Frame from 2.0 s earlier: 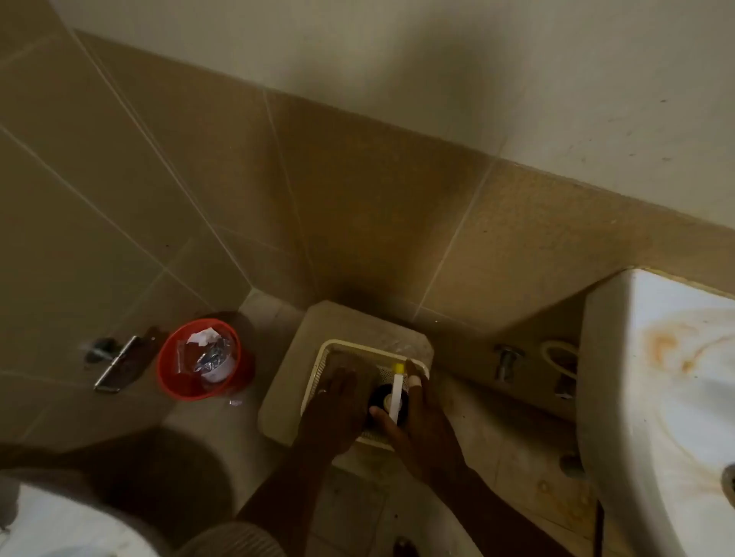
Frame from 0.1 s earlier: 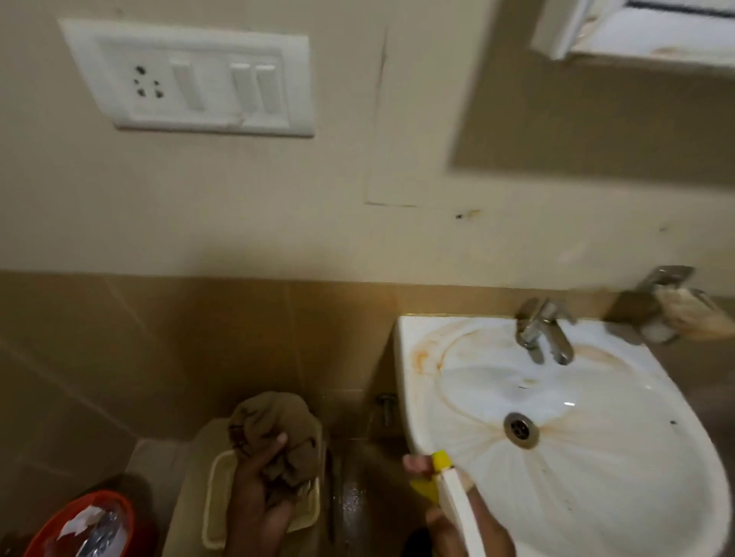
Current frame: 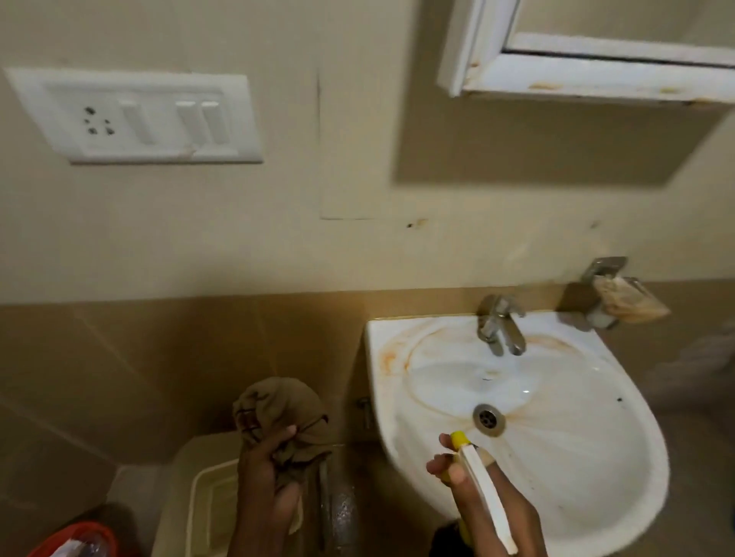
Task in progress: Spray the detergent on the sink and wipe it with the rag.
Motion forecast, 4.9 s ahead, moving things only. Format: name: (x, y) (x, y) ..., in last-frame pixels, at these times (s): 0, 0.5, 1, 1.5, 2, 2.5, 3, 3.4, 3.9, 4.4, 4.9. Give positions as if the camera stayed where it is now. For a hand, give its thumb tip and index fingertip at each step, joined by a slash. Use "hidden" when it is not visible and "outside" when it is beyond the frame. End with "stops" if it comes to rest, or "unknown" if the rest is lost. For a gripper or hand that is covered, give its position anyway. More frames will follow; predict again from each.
brown cloth rag: (283, 418) (353, 361) (383, 347) (403, 339) (427, 341) (430, 341) (421, 344) (413, 342) (408, 339) (400, 338) (441, 316)
black spray bottle with yellow and white trigger: (469, 511) (577, 501) (576, 499) outside outside outside (709, 536) (674, 511) (631, 525) (643, 533) (670, 530)
left hand: (296, 428)/(292, 402) (363, 369)/(338, 345) (389, 358)/(386, 329) (405, 351)/(414, 330) (433, 349)/(426, 324) (437, 348)/(434, 328) (426, 347)/(425, 325) (419, 346)/(412, 328) (418, 343)/(412, 333) (409, 345)/(403, 334) (442, 330)/(435, 306)
right hand: (439, 464)/(420, 456) (558, 426)/(548, 453) (529, 417)/(520, 438) (520, 476)/(510, 506) (600, 554)/outside (734, 546)/outside (698, 442)/(675, 465) (657, 419)/(634, 434) (600, 426)/(585, 457) (642, 443)/(616, 454) (676, 444)/(644, 443)

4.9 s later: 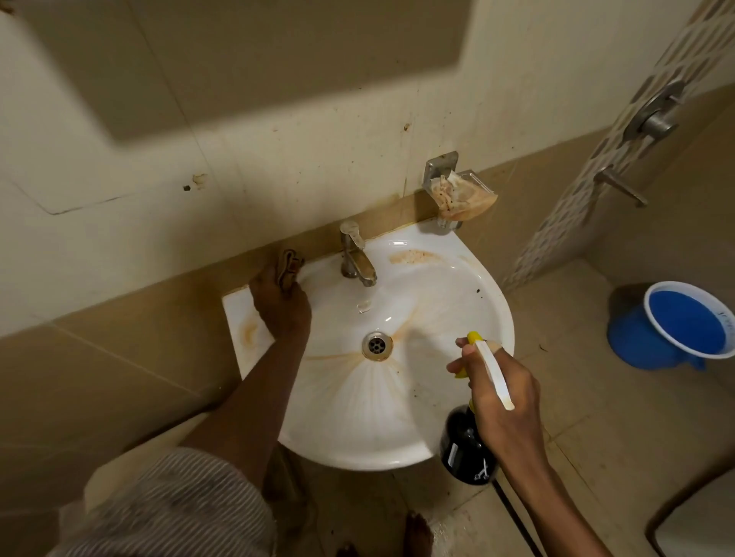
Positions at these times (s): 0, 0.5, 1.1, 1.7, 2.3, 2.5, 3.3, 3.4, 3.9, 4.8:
brown cloth rag: (287, 271) (325, 275) (291, 305) (309, 269) (259, 301) (245, 317) (288, 422) (295, 430) (271, 370) (272, 343)
black spray bottle with yellow and white trigger: (474, 419) (437, 390) (415, 399) (425, 408) (411, 390) (401, 402) (375, 387) (376, 387) (399, 369) (388, 374)
left hand: (290, 287)/(279, 263) (327, 304)/(332, 276) (268, 322)/(295, 303) (290, 283)/(323, 268) (244, 322)/(262, 298) (247, 343)/(251, 314) (287, 437)/(286, 402) (295, 443)/(292, 408) (258, 387)/(263, 365) (266, 376)/(277, 347)
right hand: (475, 342)/(455, 348) (437, 328)/(420, 332) (409, 335)/(390, 335) (412, 349)/(398, 343) (401, 331)/(385, 332) (392, 344)/(370, 351) (366, 323)/(345, 323) (369, 322)/(349, 322) (399, 305)/(378, 306) (385, 314)/(364, 315)

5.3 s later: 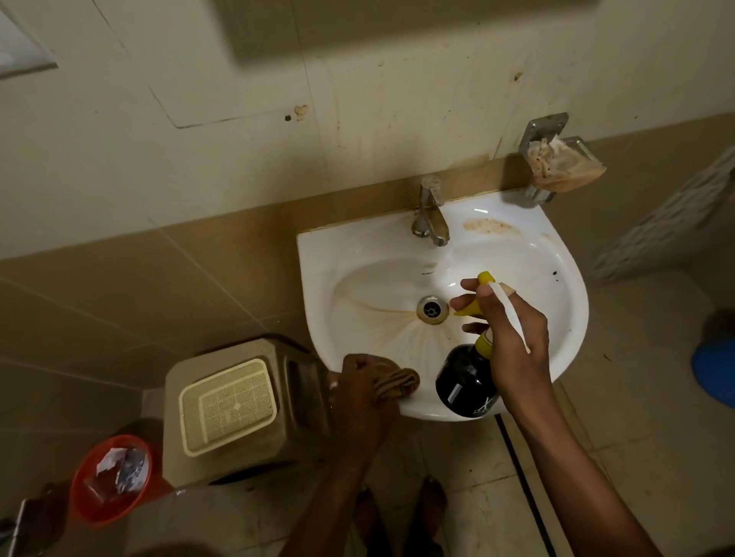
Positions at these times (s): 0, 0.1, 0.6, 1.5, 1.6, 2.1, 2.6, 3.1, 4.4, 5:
brown cloth rag: (385, 378) (408, 389) (499, 398) (364, 321) (375, 334) (467, 369) (439, 318) (389, 313) (422, 310) (489, 369)
black spray bottle with yellow and white trigger: (475, 354) (488, 353) (566, 341) (531, 343) (541, 345) (543, 349) (560, 336) (552, 338) (584, 368) (618, 383)
left hand: (383, 391)/(395, 378) (413, 400)/(426, 388) (509, 435)/(518, 392) (367, 334)/(355, 307) (381, 346)/(363, 323) (473, 375)/(443, 366) (462, 318)/(449, 328) (392, 325)/(378, 301) (423, 319)/(416, 303) (499, 373)/(490, 375)
right hand: (489, 286)/(464, 282) (509, 284)/(483, 280) (597, 268)/(558, 267) (559, 273)/(528, 270) (568, 274)/(538, 270) (555, 280)/(530, 280) (586, 265)/(554, 265) (574, 274)/(547, 274) (611, 303)/(575, 301) (662, 311)/(618, 305)

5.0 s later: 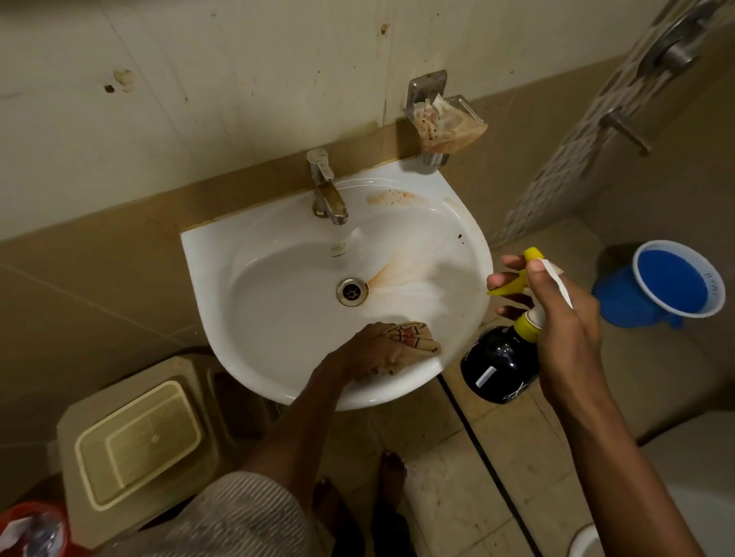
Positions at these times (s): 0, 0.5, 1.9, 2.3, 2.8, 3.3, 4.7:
brown cloth rag: (407, 343) (419, 399) (325, 422) (197, 282) (235, 269) (282, 359) (415, 304)
black spray bottle with yellow and white trigger: (512, 338) (521, 361) (500, 350) (440, 349) (451, 351) (468, 356) (584, 345)
left hand: (414, 347)/(409, 349) (413, 415)/(413, 403) (311, 426)/(298, 402) (219, 290)/(196, 279) (250, 277)/(229, 268) (293, 370)/(271, 365) (421, 303)/(407, 317)
right hand: (540, 260)/(505, 260) (553, 282)/(516, 279) (528, 268)/(493, 266) (453, 269)/(424, 270) (462, 275)/(433, 277) (484, 276)/(455, 277) (631, 269)/(591, 264)

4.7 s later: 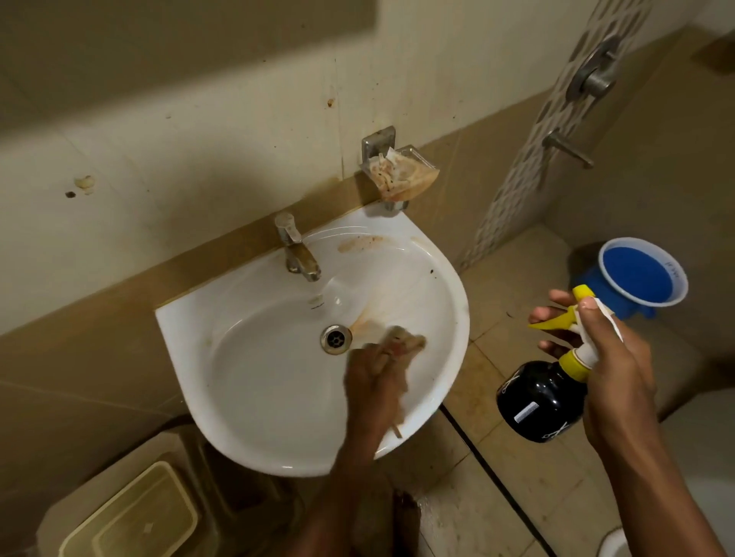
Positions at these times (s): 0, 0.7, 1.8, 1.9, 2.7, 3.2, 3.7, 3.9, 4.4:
brown cloth rag: (397, 350) (374, 308) (443, 368) (448, 387) (391, 374) (413, 366) (454, 408) (414, 447) (212, 462)
black spray bottle with yellow and white trigger: (558, 377) (534, 346) (528, 362) (531, 364) (559, 369) (569, 382) (558, 394) (544, 398) (472, 394)
left hand: (403, 348)/(392, 363) (387, 314)/(363, 313) (445, 371)/(441, 371) (455, 396)/(450, 394) (379, 369)/(378, 351) (428, 382)/(413, 356) (448, 434)/(465, 400) (407, 472)/(432, 460) (196, 483)/(201, 469)
right hand: (586, 300)/(551, 297) (559, 284)/(525, 286) (549, 291)/(515, 290) (551, 291)/(519, 291) (586, 299)/(553, 296) (597, 313)/(565, 307) (586, 323)/(550, 314) (567, 322)/(533, 321) (486, 316)/(452, 314)

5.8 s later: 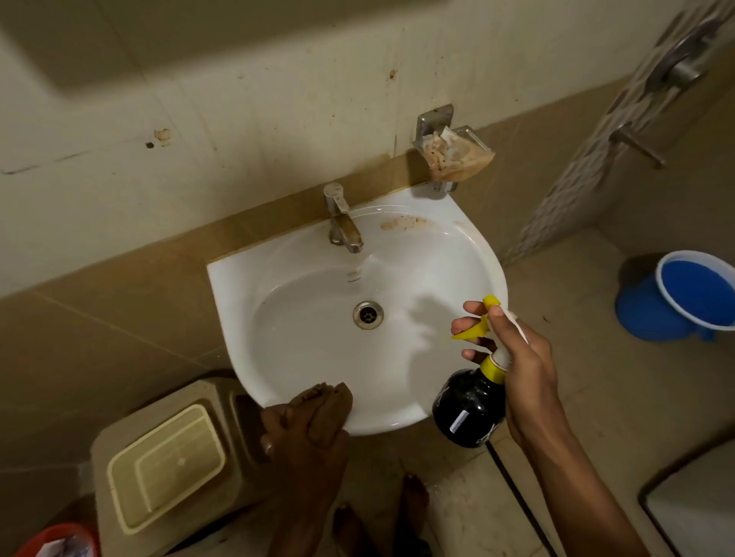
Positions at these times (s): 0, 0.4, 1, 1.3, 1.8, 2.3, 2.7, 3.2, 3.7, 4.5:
brown cloth rag: (322, 410) (417, 403) (373, 331) (456, 318) (431, 405) (503, 321) (492, 248) (482, 219) (386, 219) (500, 253)
black spray bottle with yellow and white trigger: (480, 380) (538, 383) (593, 352) (580, 349) (599, 363) (638, 367) (648, 370) (667, 380) (618, 369) (616, 369)
left hand: (344, 432)/(347, 393) (441, 442)/(436, 388) (386, 331)/(383, 336) (464, 336)/(464, 315) (416, 411)/(417, 396) (519, 342)/(519, 314) (513, 256)/(497, 240) (490, 225)/(476, 211) (403, 217)/(375, 217) (519, 261)/(504, 256)
right hand: (497, 308)/(469, 309) (565, 311)/(533, 309) (633, 282)/(597, 272) (617, 281)/(581, 275) (640, 297)/(603, 290) (687, 305)/(651, 292) (700, 303)/(660, 293) (719, 321)/(692, 302) (650, 311)/(624, 300) (652, 306)/(625, 294)

